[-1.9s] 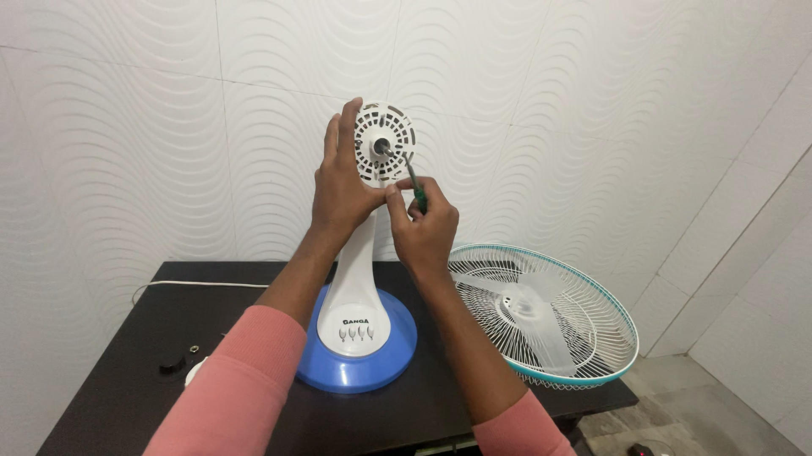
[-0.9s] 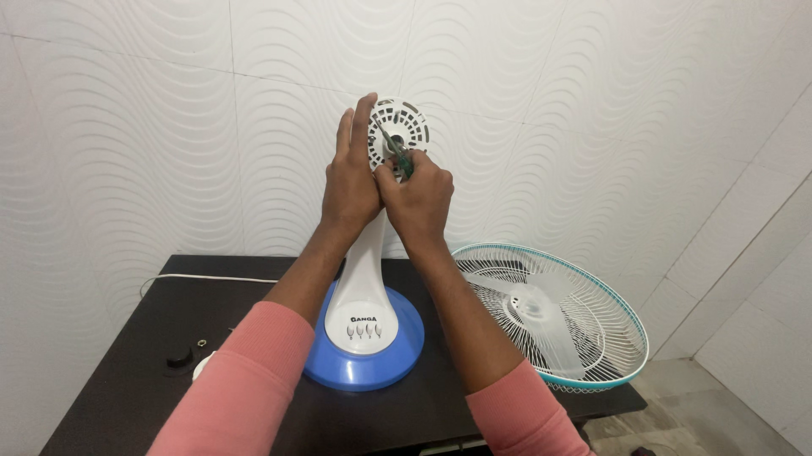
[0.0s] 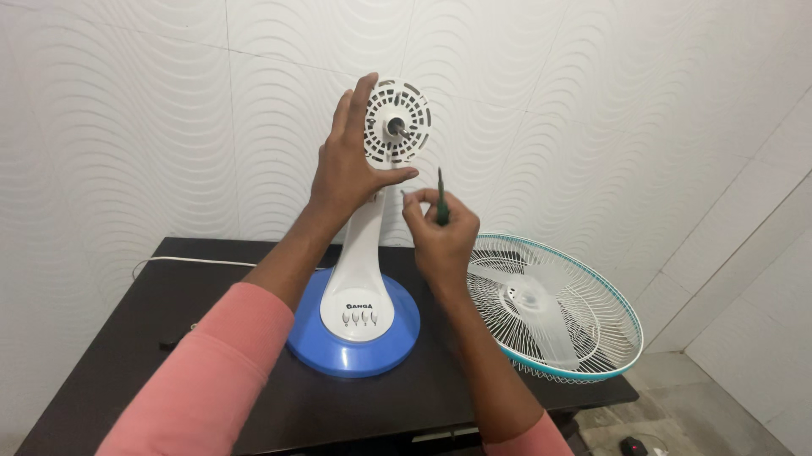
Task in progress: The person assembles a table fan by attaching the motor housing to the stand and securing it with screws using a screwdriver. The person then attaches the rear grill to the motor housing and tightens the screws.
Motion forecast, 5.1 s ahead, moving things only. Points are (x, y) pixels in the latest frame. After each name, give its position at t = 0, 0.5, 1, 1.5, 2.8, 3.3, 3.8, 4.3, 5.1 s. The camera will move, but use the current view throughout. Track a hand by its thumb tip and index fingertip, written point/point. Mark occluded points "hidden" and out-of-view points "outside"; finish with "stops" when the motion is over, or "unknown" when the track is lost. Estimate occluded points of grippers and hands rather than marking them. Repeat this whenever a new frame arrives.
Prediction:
green-handled screwdriver: (441, 199) (293, 330) (237, 346) (237, 344) (397, 150) (400, 150) hidden hidden hidden
small metal screw: (403, 194) (316, 269) (245, 330) hidden hidden hidden hidden hidden hidden
left hand: (417, 179)/(371, 74) (406, 185)/(374, 75) (296, 216)/(285, 176) (228, 297)/(228, 287) (398, 161)/(351, 68) (395, 150)/(366, 76) (396, 140)/(365, 78) (406, 147)/(369, 79) (400, 142)/(365, 78)
right hand: (408, 200)/(409, 203) (294, 339)/(298, 325) (256, 344)/(260, 332) (259, 340)/(262, 329) (386, 146)/(399, 147) (388, 142)/(400, 144) (385, 130)/(399, 142) (381, 151)/(382, 145) (378, 128)/(393, 123)

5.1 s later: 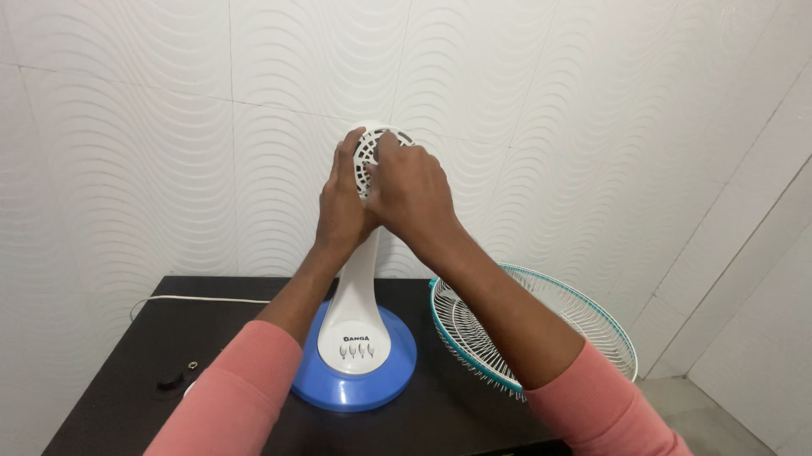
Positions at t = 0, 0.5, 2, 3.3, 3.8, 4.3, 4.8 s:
left hand: (392, 183)/(357, 127) (395, 181)/(356, 127) (381, 181)/(355, 127) (381, 190)/(353, 129) (389, 200)/(351, 130) (390, 198)/(361, 135) (391, 209)/(360, 134)
right hand: (371, 173)/(385, 168) (367, 187)/(376, 191) (369, 200)/(370, 175) (375, 192)/(379, 219) (386, 199)/(373, 213) (384, 198)/(382, 207) (391, 202)/(378, 209)

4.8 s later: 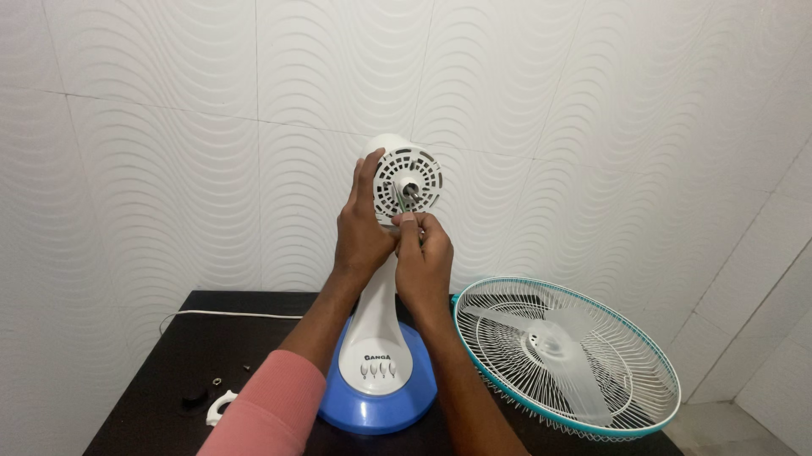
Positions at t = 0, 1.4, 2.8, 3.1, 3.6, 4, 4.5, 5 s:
green-handled screwdriver: (405, 210) (400, 209) (399, 205) (397, 211) (398, 205) (398, 207) (402, 226) (440, 215)
left hand: (407, 223)/(376, 150) (407, 217)/(376, 151) (403, 211)/(373, 151) (397, 207)/(372, 153) (399, 209)/(373, 153) (396, 206)/(374, 154) (405, 215)/(377, 152) (395, 196)/(383, 156)
right hand: (407, 217)/(394, 224) (405, 207)/(384, 223) (401, 203)/(382, 216) (392, 216)/(396, 196) (403, 202)/(390, 220) (395, 215)/(393, 214) (396, 226)/(400, 212) (408, 214)/(424, 211)

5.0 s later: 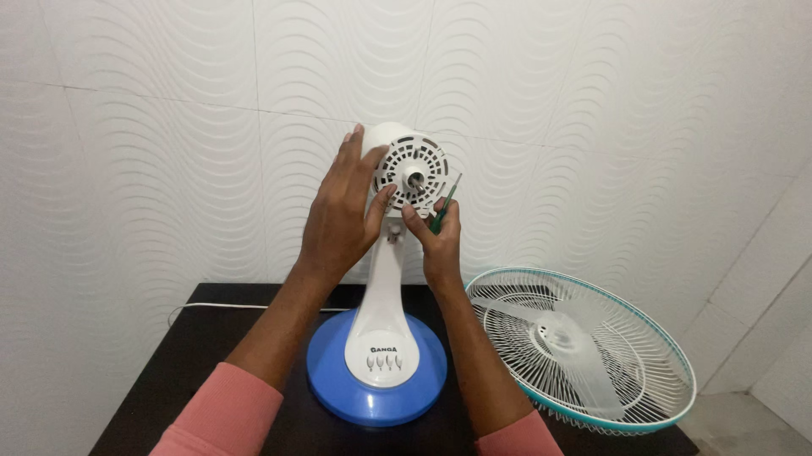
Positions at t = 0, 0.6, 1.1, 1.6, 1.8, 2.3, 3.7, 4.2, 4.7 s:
green-handled screwdriver: (444, 209) (436, 198) (436, 202) (432, 206) (434, 206) (433, 205) (450, 196) (459, 196) (457, 200)
small metal screw: hidden hidden hidden hidden (356, 202) hidden (249, 342) stops
left hand: (395, 189)/(381, 147) (386, 175)/(381, 170) (396, 163)/(375, 168) (397, 168)/(374, 183) (359, 208)/(344, 212) (273, 361)/(268, 355) (381, 181)/(367, 160) (383, 188)/(373, 178) (377, 187)/(367, 183)
right hand: (409, 209)/(427, 205) (387, 207)/(420, 186) (392, 206)/(417, 190) (391, 207)/(417, 190) (393, 208)/(420, 189) (392, 204)/(413, 189) (403, 204)/(429, 192) (412, 203)/(440, 201) (451, 196)/(442, 207)

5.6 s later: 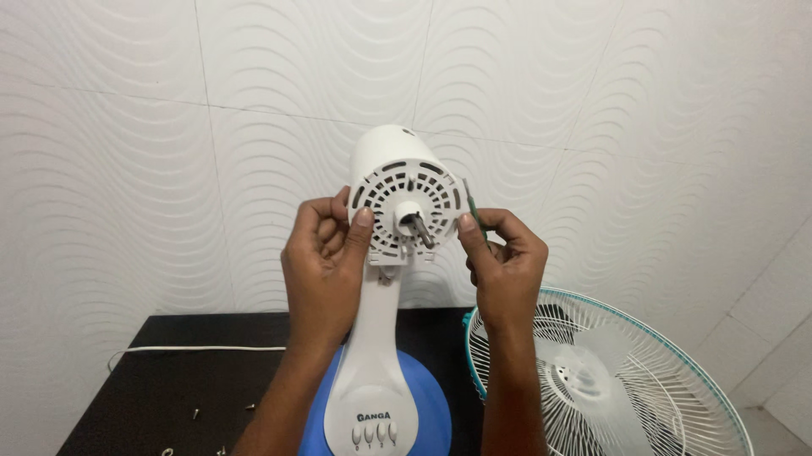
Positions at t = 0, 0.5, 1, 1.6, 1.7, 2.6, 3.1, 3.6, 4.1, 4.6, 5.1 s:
green-handled screwdriver: (476, 215) (475, 217) hidden hidden hidden (474, 240) (481, 232) (492, 223) (488, 230) (476, 196) (476, 183)
left hand: (367, 212)/(358, 216) (368, 217)/(366, 235) (376, 219)/(360, 246) (379, 211)/(375, 249) (379, 215)/(375, 253) (382, 215)/(373, 259) (381, 217)/(370, 261) (384, 221)/(373, 262) (374, 230)/(349, 256) (404, 206)/(368, 177) (394, 211)/(379, 181)
right hand: (463, 215)/(459, 223) (465, 223)/(455, 236) (468, 222)/(460, 245) (460, 219)/(451, 262) (461, 219)/(452, 263) (455, 223)/(453, 263) (453, 224)/(456, 257) (458, 231)/(468, 254) (446, 235)/(459, 245) (428, 212)/(456, 205) (430, 206)/(466, 211)

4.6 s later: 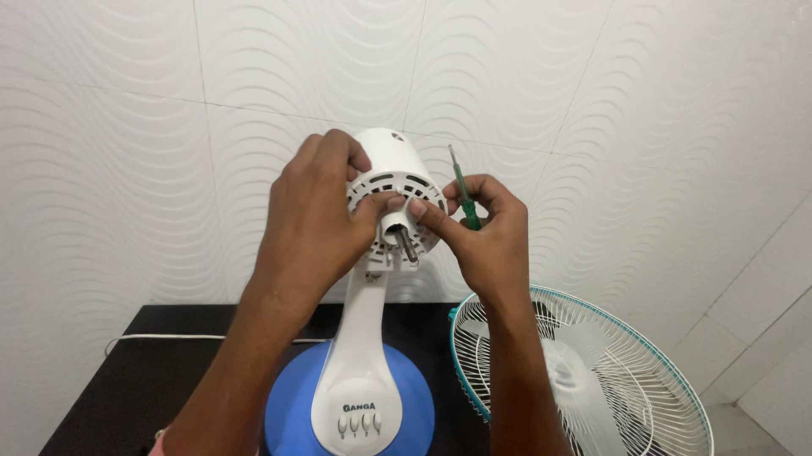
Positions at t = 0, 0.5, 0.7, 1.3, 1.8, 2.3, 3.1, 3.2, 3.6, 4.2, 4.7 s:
green-handled screwdriver: (464, 194) (465, 182) (467, 181) (483, 211) (481, 185) (484, 236) (473, 252) (484, 243) (481, 220) (481, 203) (479, 200)
left hand: (395, 201)/(361, 171) (385, 205)/(373, 177) (383, 208)/(375, 178) (405, 205)/(377, 175) (402, 198)/(375, 174) (402, 196)/(372, 177) (401, 209)/(372, 185) (400, 207)/(371, 183) (398, 208)/(372, 180) (398, 205)/(373, 175) (394, 198)/(371, 166)
right hand: (418, 207)/(445, 202) (421, 202)/(455, 208) (416, 201)/(455, 208) (471, 202)/(464, 221) (467, 179)/(472, 196) (474, 225)/(476, 223) (462, 244)/(467, 238) (475, 242)/(474, 233) (484, 217)/(470, 228) (480, 207)/(485, 220) (486, 206)/(474, 213)

